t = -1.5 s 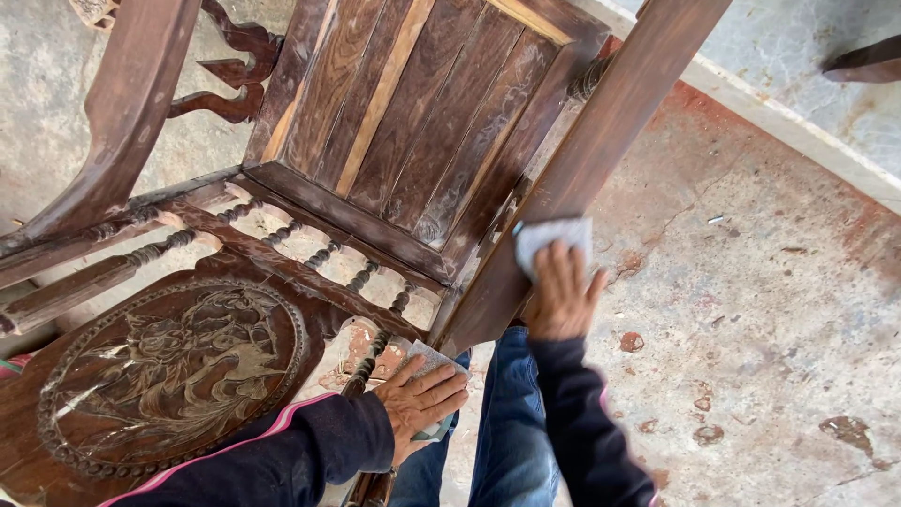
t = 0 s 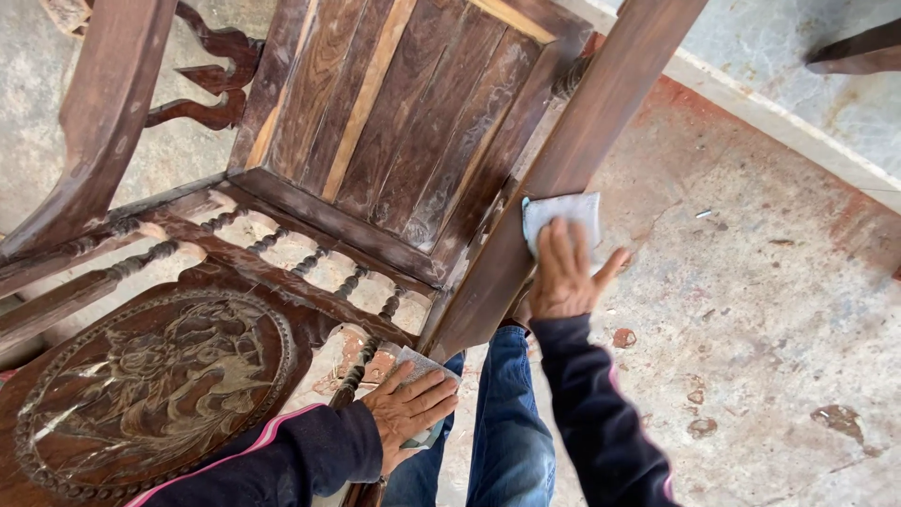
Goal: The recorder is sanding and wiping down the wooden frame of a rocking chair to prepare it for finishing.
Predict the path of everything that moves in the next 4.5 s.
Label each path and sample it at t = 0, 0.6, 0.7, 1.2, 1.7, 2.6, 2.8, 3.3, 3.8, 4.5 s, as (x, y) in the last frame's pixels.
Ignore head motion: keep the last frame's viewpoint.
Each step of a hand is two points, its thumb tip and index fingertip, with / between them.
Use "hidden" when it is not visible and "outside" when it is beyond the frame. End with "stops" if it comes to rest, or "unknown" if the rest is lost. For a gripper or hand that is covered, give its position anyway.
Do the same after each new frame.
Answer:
folded pale grey sandpaper: (560, 223) (516, 276) (478, 335) (470, 342) (488, 321) (498, 277) (505, 246) (513, 235) (483, 323) (564, 218)
folded grey and green sandpaper: (424, 393) (424, 393) (424, 392) (426, 394) (430, 393) (431, 394) (427, 395) (431, 396) (434, 397) (465, 358)
left hand: (427, 453)/(456, 400) (426, 450)/(455, 400) (423, 452)/(455, 399) (424, 457)/(457, 403) (426, 458)/(460, 401) (425, 456)/(460, 401) (423, 456)/(457, 402) (426, 457)/(459, 403) (428, 457)/(463, 405) (471, 415)/(499, 362)
right hand: (560, 256)/(543, 226) (515, 313)/(504, 284) (482, 375)/(466, 343) (476, 372)/(461, 349) (504, 350)/(480, 330) (492, 307)/(485, 280) (510, 278)/(499, 257) (502, 283)/(506, 242) (495, 355)/(479, 331) (562, 252)/(556, 226)

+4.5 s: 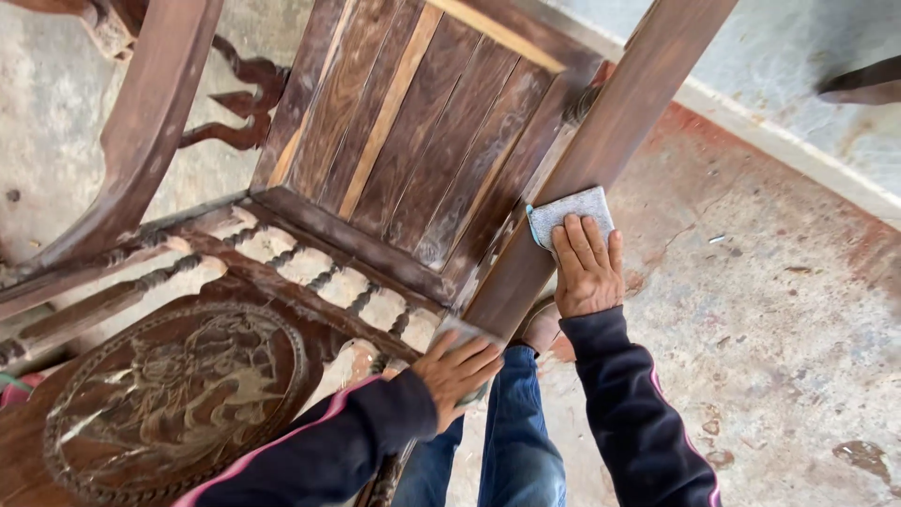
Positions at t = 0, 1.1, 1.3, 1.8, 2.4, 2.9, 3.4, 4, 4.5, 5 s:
folded pale grey sandpaper: (570, 220) (555, 218) (624, 111) (678, 80) (678, 56) (670, 83) (667, 79) (675, 79) stops
folded grey and green sandpaper: (466, 355) (503, 286) (505, 287) (503, 296) (534, 253) (497, 296) (483, 297) (517, 232) (538, 206) (528, 214)
left hand: (470, 411)/(500, 360) (506, 329)/(535, 287) (504, 326)/(538, 285) (498, 330)/(536, 293) (557, 297)/(565, 247) (530, 316)/(525, 278) (513, 323)/(509, 284) (557, 273)/(549, 219) (577, 239)/(572, 190) (561, 252)/(559, 200)
right hand: (567, 254)/(562, 227) (559, 255)/(547, 224) (600, 162)/(601, 128) (648, 112)/(658, 89) (660, 88)/(659, 65) (640, 123)/(648, 96) (641, 117)/(647, 90) (645, 115)/(651, 88) stops

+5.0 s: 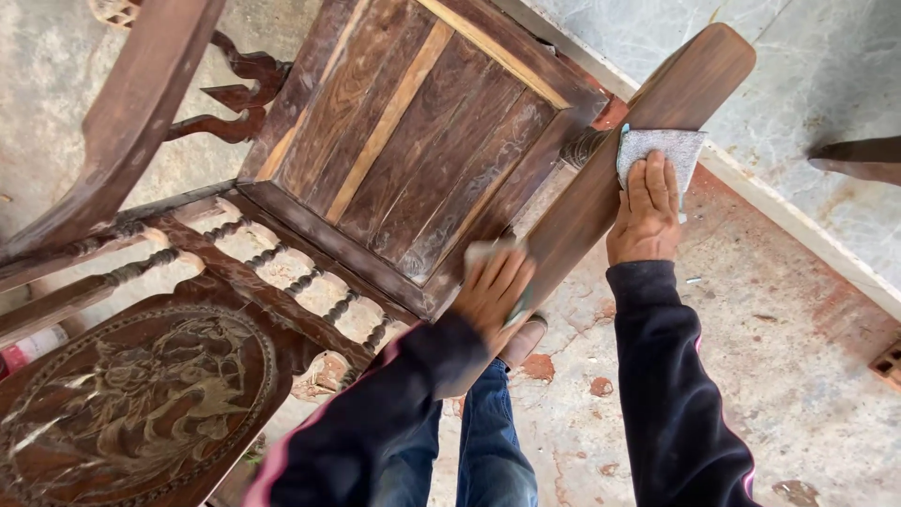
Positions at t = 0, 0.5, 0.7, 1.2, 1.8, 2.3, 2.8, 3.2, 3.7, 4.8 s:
folded pale grey sandpaper: (659, 158) (663, 159) (664, 154) (663, 156) (667, 157) (674, 156) (661, 156) (670, 151) (532, 274) (587, 205)
folded grey and green sandpaper: (498, 275) (494, 286) (558, 235) (557, 236) (493, 311) (500, 331) (538, 277) (535, 238) (463, 356) (455, 359)
left hand: (529, 315)/(530, 265) (522, 328)/(529, 279) (567, 264)/(562, 208) (570, 250)/(555, 201) (508, 328)/(496, 276) (500, 392)/(517, 339) (544, 314)/(560, 274) (552, 284)/(553, 222) (463, 385)/(484, 346) (452, 389)/(476, 353)
right hand: (625, 190)/(635, 161) (629, 190)/(637, 162) (629, 191)/(637, 163) (629, 191)/(638, 164) (635, 187)/(645, 158) (641, 185)/(649, 160) (632, 187)/(642, 157) (637, 184)/(647, 155) (537, 312)/(518, 286) (570, 265)/(558, 233)

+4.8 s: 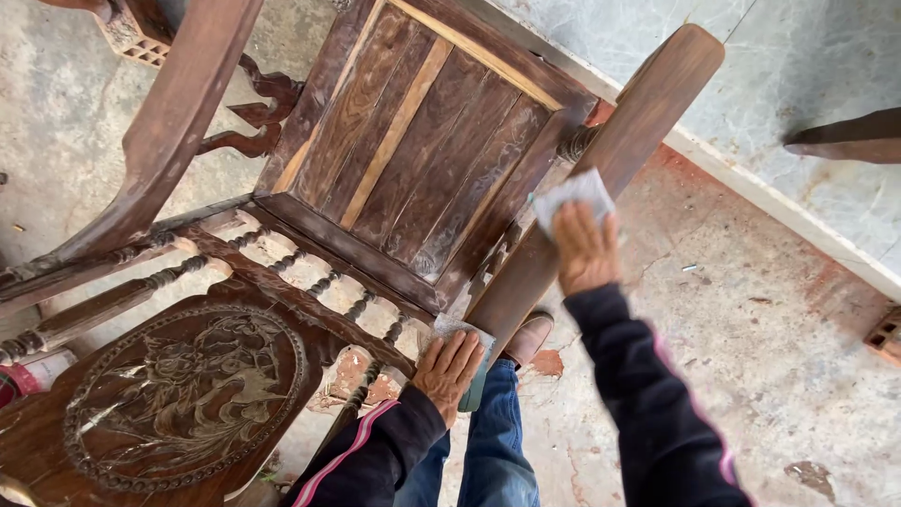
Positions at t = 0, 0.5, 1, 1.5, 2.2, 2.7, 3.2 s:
folded pale grey sandpaper: (573, 203) (592, 207) (534, 238) (507, 289) (555, 257) (544, 281) (577, 249)
folded grey and green sandpaper: (462, 356) (464, 353) (466, 355) (460, 349) (462, 343) (469, 346) (493, 307)
left hand: (461, 385)/(481, 348) (464, 379)/(484, 345) (466, 377)/(483, 343) (462, 374)/(481, 340) (463, 373)/(482, 335) (474, 370)/(490, 335) (502, 345)/(510, 300)
right hand: (562, 259)/(548, 230) (573, 252)/(560, 224) (532, 256)/(528, 247) (519, 305)/(498, 282) (555, 290)/(548, 265) (544, 310)/(538, 279) (573, 280)/(572, 250)

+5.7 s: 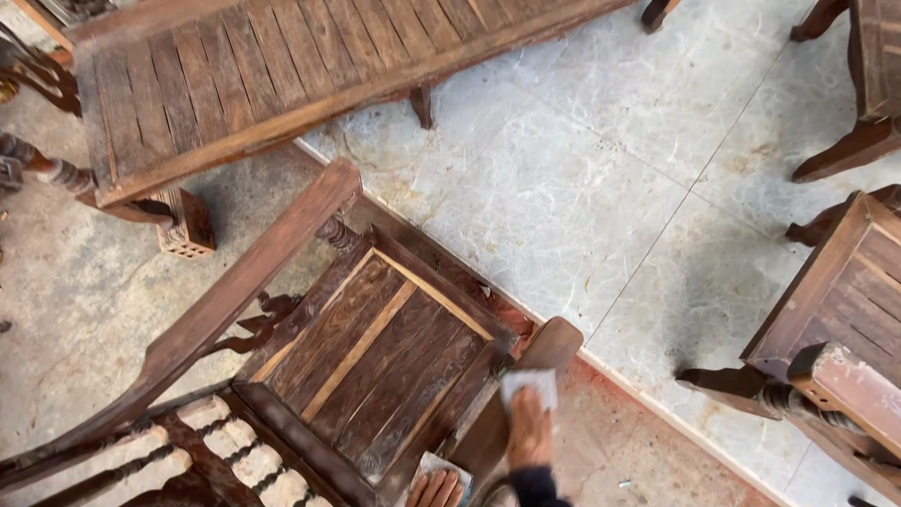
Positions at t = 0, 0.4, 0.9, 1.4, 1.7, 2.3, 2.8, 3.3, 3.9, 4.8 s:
folded pale grey sandpaper: (529, 390) (564, 324) (577, 325) (559, 359) (589, 317) (561, 318) (567, 317) (548, 339) (550, 343) (530, 366)
folded grey and green sandpaper: hidden (438, 484) (434, 482) (435, 490) (436, 488) (438, 491) outside stops
right hand: (524, 418)/(521, 386) (549, 360)/(543, 332) (561, 365)/(559, 335) (553, 382)/(552, 349) (579, 350)/(577, 324) (541, 355)/(543, 330) (545, 356)/(547, 333) (535, 374)/(532, 353) (537, 373)/(536, 351) (526, 397)/(518, 374)

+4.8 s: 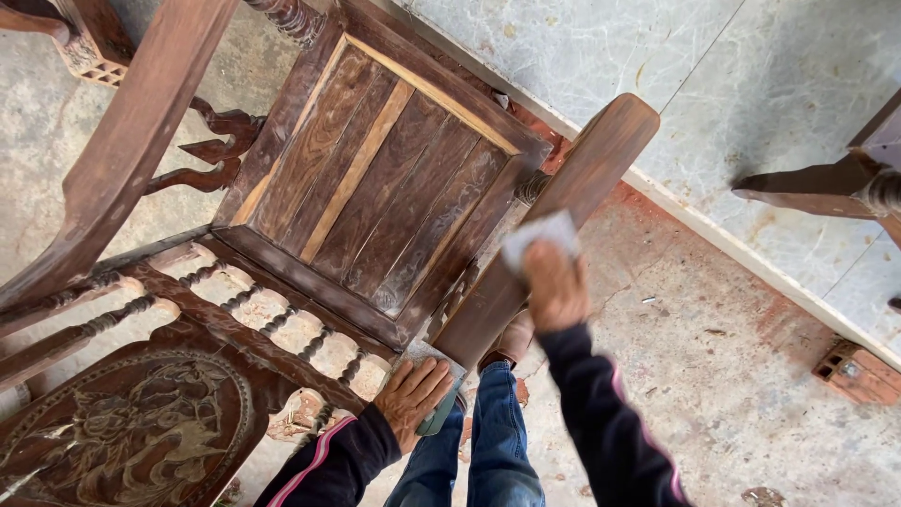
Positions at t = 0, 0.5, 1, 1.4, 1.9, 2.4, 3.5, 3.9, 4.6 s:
folded pale grey sandpaper: (542, 242) (524, 267) (551, 279) (597, 217) (636, 204) (525, 354) (350, 401) (305, 453) outside
folded grey and green sandpaper: (432, 382) (432, 383) (433, 388) (522, 271) (554, 232) outside outside outside (234, 497)
left hand: (426, 416)/(450, 377) (426, 413)/(451, 379) (425, 417)/(451, 385) (524, 310)/(536, 265) (573, 265)/(572, 227) outside outside outside outside/(250, 500)
right hand: (537, 275)/(528, 252) (528, 294)/(514, 271) (544, 301)/(542, 276) (578, 243)/(580, 221) (613, 241)/(613, 215) (528, 373)/(514, 327) (383, 435)/(331, 411) (362, 485)/(285, 478) outside

